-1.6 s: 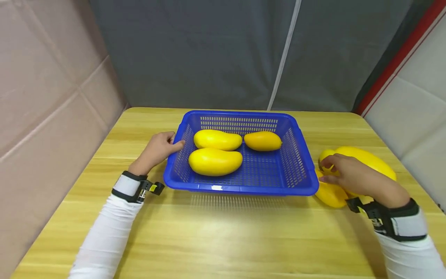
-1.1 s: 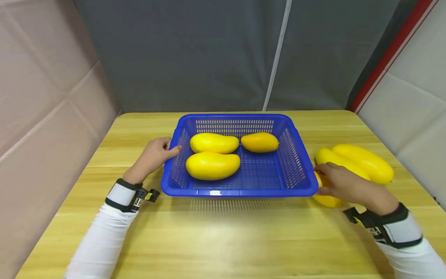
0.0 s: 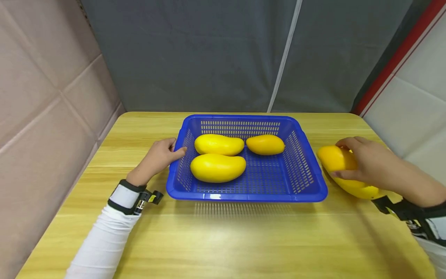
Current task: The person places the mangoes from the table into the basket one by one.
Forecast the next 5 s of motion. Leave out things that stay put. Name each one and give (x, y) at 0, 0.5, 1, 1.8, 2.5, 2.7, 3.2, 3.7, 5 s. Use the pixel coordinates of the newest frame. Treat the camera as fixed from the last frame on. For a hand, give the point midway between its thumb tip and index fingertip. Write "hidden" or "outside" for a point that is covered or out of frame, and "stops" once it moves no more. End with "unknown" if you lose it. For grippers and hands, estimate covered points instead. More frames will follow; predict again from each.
small orange-yellow mango: (338, 160) (317, 146) (289, 146) (265, 159) (263, 162) (263, 162) (265, 163) (265, 163) (269, 160)
right hand: (338, 161) (317, 149) (286, 148) (263, 158) (257, 158) (258, 160) (258, 158) (261, 159) (334, 132)

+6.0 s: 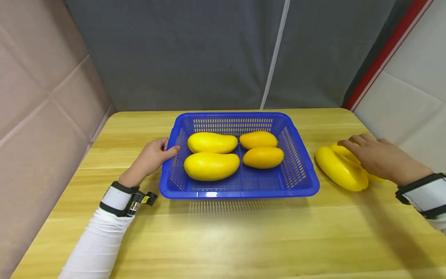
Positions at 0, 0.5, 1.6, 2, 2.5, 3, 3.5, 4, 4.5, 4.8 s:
long yellow mango: (341, 168) (341, 168) (326, 169) (324, 169) (329, 156) (337, 136) (310, 137) (277, 150) (258, 160) (244, 165)
right hand: (351, 151) (349, 158) (318, 162) (315, 166) (332, 154) (346, 137) (316, 137) (281, 147) (261, 157) (249, 163)

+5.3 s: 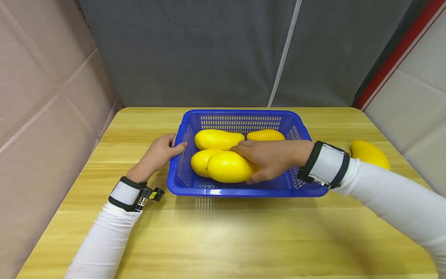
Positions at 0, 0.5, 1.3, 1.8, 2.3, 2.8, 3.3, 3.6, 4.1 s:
long yellow mango: (233, 167) (225, 171) (225, 175) (223, 176) (222, 176) (218, 177) stops
right hand: (237, 168) (226, 169) (221, 170) (214, 170) (215, 173) (213, 175) (211, 175) (214, 174) (236, 161)

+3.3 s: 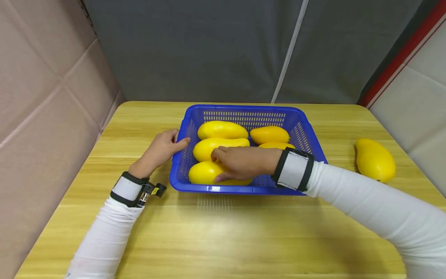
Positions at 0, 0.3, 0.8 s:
right hand: (213, 172) (217, 171) (239, 159)

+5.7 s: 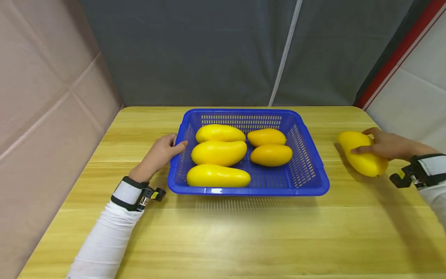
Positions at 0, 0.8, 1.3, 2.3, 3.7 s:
large curved yellow mango: (362, 153) (345, 128) (325, 125) (286, 145) (270, 172)
right hand: (363, 142) (342, 117) (324, 115) (281, 139) (257, 172)

